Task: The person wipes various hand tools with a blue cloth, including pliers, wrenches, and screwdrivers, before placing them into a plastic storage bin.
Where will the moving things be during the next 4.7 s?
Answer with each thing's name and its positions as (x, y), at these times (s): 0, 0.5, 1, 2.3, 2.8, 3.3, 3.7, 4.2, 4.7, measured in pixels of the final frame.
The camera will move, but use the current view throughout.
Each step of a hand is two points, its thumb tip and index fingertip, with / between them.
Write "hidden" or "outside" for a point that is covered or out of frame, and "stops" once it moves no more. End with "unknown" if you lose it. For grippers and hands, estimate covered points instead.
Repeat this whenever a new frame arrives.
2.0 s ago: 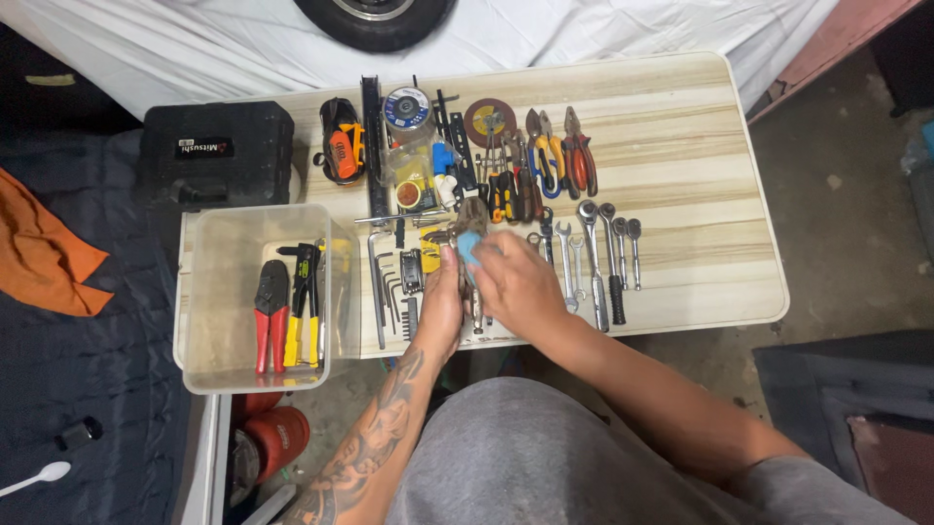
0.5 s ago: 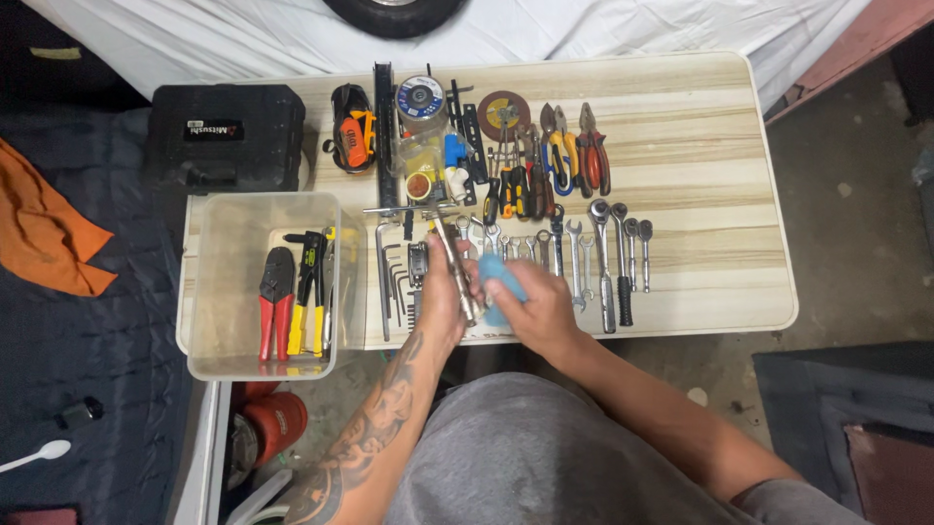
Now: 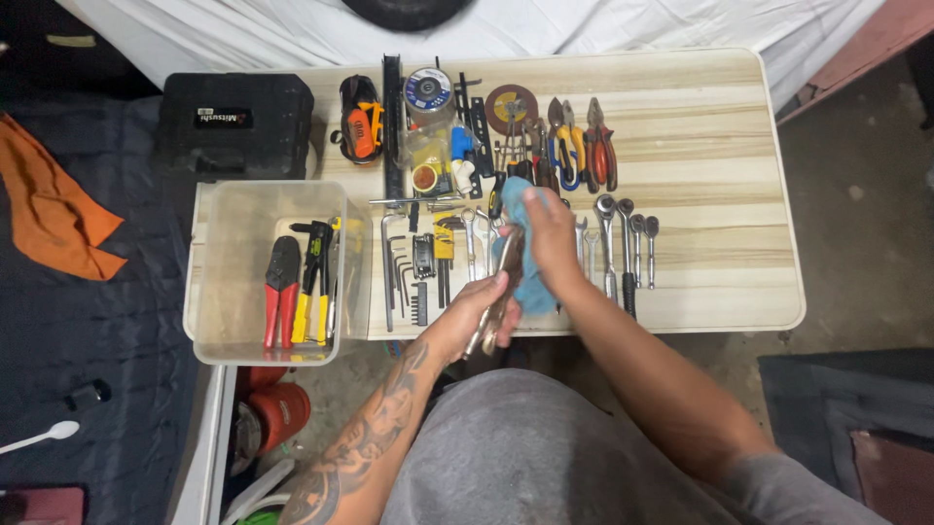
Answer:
blue cloth: (525, 251) (496, 247) (511, 260) stops
silver locking pliers: (498, 293) (439, 285) (340, 260) (303, 268) (311, 268) (280, 250) (299, 263) (333, 272) (333, 273)
left hand: (500, 270)/(513, 309) (423, 269)/(456, 276) (333, 274)/(330, 256) (312, 285)/(314, 283) (300, 278)/(308, 270) (250, 233)/(279, 249) (289, 244)/(305, 245) (316, 281)/(325, 278) (321, 290)/(329, 292)
right hand: (528, 189)/(512, 194) (481, 239)/(501, 212) (346, 292)/(350, 251) (304, 290)/(306, 275) (325, 285)/(332, 287) (298, 250)/(285, 260) (285, 291)/(295, 287) (337, 306)/(336, 305) (335, 311)/(337, 320)

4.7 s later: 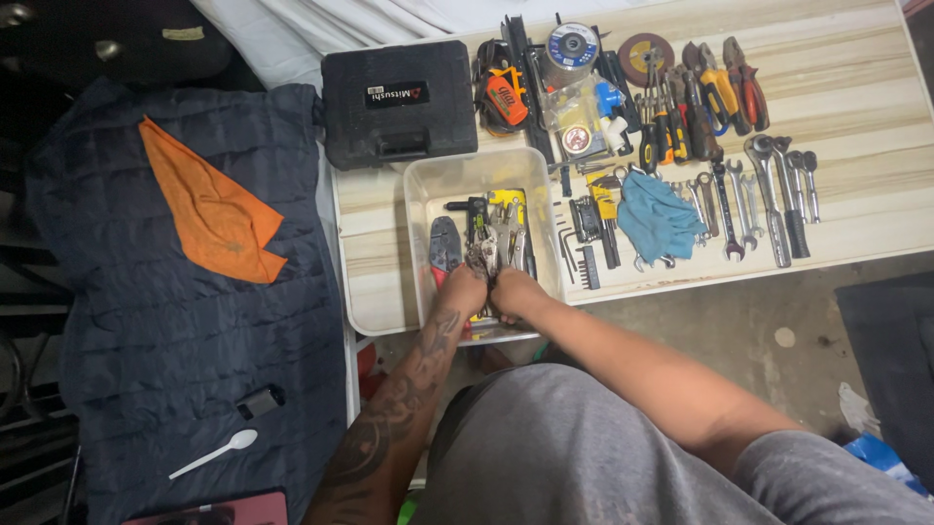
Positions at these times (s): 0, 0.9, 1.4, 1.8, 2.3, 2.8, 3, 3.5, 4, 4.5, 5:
blue cloth: (658, 219) (658, 219) (658, 219) (658, 219) (658, 219) (658, 219) (665, 216) (722, 144) (736, 156) (707, 200) (726, 173)
silver locking pliers: (483, 258) (508, 262) stops
dark-handled screwdriver: (695, 127) (695, 127) (695, 127) (695, 127) (703, 137) (683, 164) (652, 188) (715, 198) (768, 203) (710, 208) (750, 215)
left hand: (480, 276)/(482, 277) (540, 237)/(541, 223) (665, 205)/(659, 194) (708, 180)/(696, 175) (698, 164)/(692, 162) (689, 161)/(679, 157) (651, 183)/(653, 179) (724, 173)/(727, 175) (783, 181)/(786, 195) (709, 185)/(724, 187) (758, 188)/(769, 198)
right hand: (500, 294)/(500, 304) (556, 234)/(550, 223) (701, 182)/(697, 177) (726, 153)/(726, 149) (709, 165)/(724, 158) (706, 191)/(700, 186) (701, 227)/(709, 187) (800, 125)/(771, 120) (798, 102)/(783, 122) (747, 165)/(725, 163) (773, 111)/(761, 131)

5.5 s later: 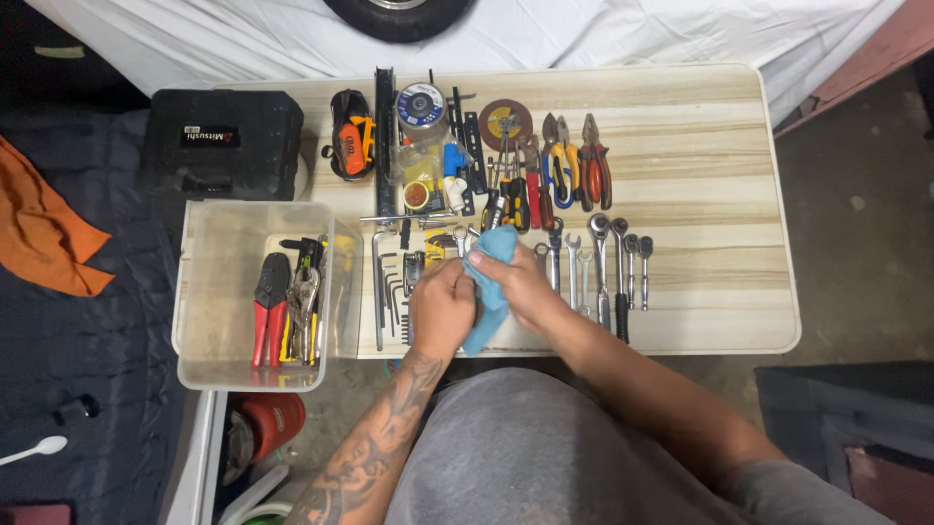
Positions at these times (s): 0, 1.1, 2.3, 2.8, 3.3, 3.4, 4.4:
blue cloth: (492, 280) (522, 236) (521, 235) (536, 250) (501, 241) (505, 236) (501, 262)
dark-handled screwdriver: (480, 262) (507, 271) (498, 268) (508, 269) (487, 266) (495, 254) (508, 214)
left hand: (464, 272)/(469, 264) (503, 289)/(504, 310) (484, 276)/(489, 304) (477, 289)/(475, 308) (479, 266)/(491, 287) (479, 268)/(491, 285) (478, 272)/(489, 266)
right hand: (472, 255)/(473, 251) (507, 222)/(534, 200) (520, 214)/(518, 200) (515, 220)/(503, 221) (491, 254)/(505, 196) (482, 253)/(494, 199) (489, 250)/(484, 235)

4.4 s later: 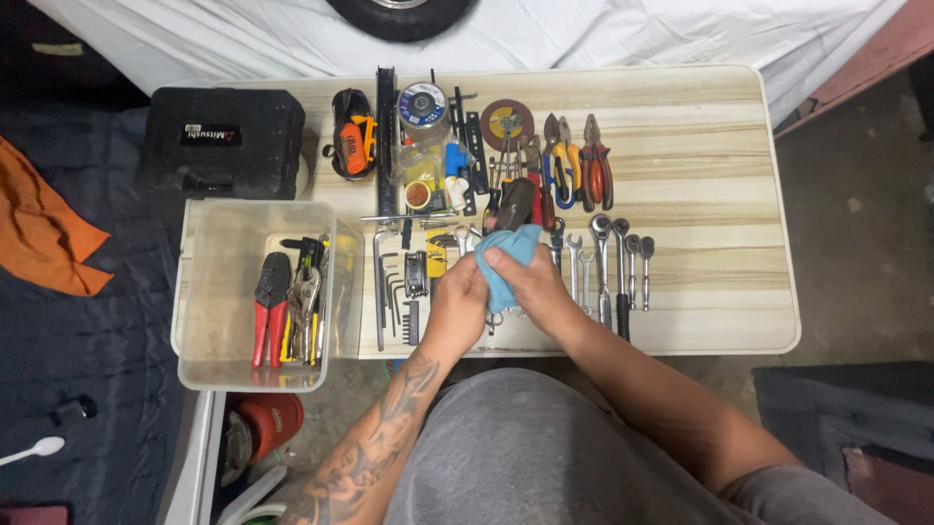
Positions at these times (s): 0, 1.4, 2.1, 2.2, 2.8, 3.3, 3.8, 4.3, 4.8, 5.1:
blue cloth: (505, 260) (512, 245) (523, 300) (520, 296) (508, 254) (510, 245) (489, 263) (479, 276) (482, 268) (449, 268)
dark-handled screwdriver: (512, 211) (491, 260) (487, 282) (493, 272) (460, 292) (469, 282) (419, 305) (407, 343) (403, 341) (400, 326)
left hand: (482, 269)/(493, 264) (475, 287)/(470, 283) (485, 287)/(486, 279) (484, 269)/(464, 227) (464, 253)/(474, 263) (481, 306)/(479, 311) (427, 321)/(418, 321) (424, 360)/(426, 361) (421, 356)/(421, 361) (412, 337)/(400, 325)
right hand: (494, 247)/(488, 233) (514, 237)/(516, 221) (506, 285)/(504, 263) (512, 262)/(506, 250) (517, 233)/(514, 209) (478, 204)/(480, 220) (462, 231)/(463, 247) (452, 238)/(447, 243) (456, 243)/(450, 252) (404, 291)/(400, 285)

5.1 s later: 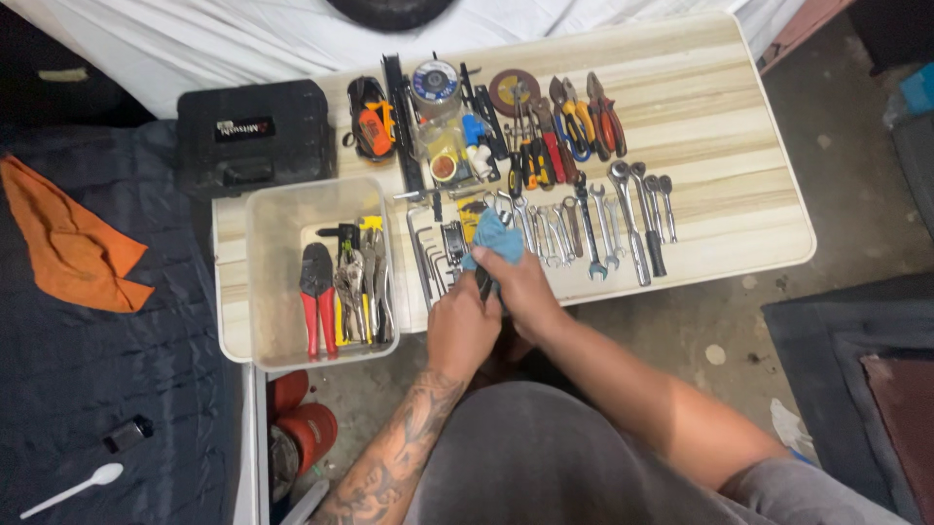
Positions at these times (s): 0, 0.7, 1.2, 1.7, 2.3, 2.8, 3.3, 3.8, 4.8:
blue cloth: (492, 241) (488, 254) (517, 235) (545, 256) stops
dark-handled screwdriver: (483, 281) (484, 260) (464, 260) (459, 274) (342, 284) (345, 294) (350, 297) (343, 309) (343, 309)
left hand: (492, 293)/(476, 285) (473, 260)/(491, 259) (461, 259)/(476, 272) (467, 270)/(467, 277) (350, 301)/(353, 301) (347, 310)/(351, 311) (350, 321)/(350, 319) (347, 272)/(349, 255) (556, 211)/(551, 197)
right hand: (484, 246)/(477, 244) (489, 276)/(490, 239) (525, 256)/(526, 222) (473, 265)/(469, 259) (338, 327)/(349, 304) (335, 325)/(344, 314) (343, 331)/(355, 310) (367, 267)/(367, 259) (576, 189)/(583, 159)

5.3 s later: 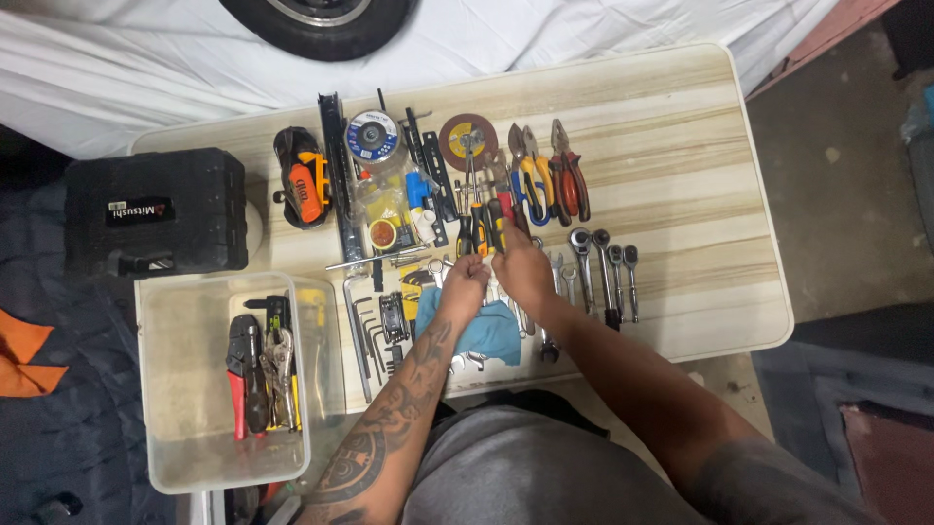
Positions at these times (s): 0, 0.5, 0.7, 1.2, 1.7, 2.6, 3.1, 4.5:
blue cloth: (483, 330) (466, 336) (466, 322) (451, 271) (500, 264) (450, 259) (488, 271) (495, 249)
black and yellow screwdrivers: (476, 230) (446, 287) (439, 310) (468, 329) (462, 360) (461, 308) (455, 305) (480, 308)
left hand: (488, 269)/(484, 259) (449, 283)/(455, 275) (441, 297)/(442, 300) (465, 315)/(482, 332) (460, 319)/(483, 347) (437, 303)/(462, 323) (424, 303)/(467, 336) (453, 349)/(447, 349)
right hand: (500, 256)/(506, 218) (473, 343)/(472, 310) (491, 344)/(480, 324) (457, 267)/(453, 252) (499, 227)/(485, 243) (460, 273)/(448, 258) (490, 255)/(464, 258) (493, 255)/(491, 247)

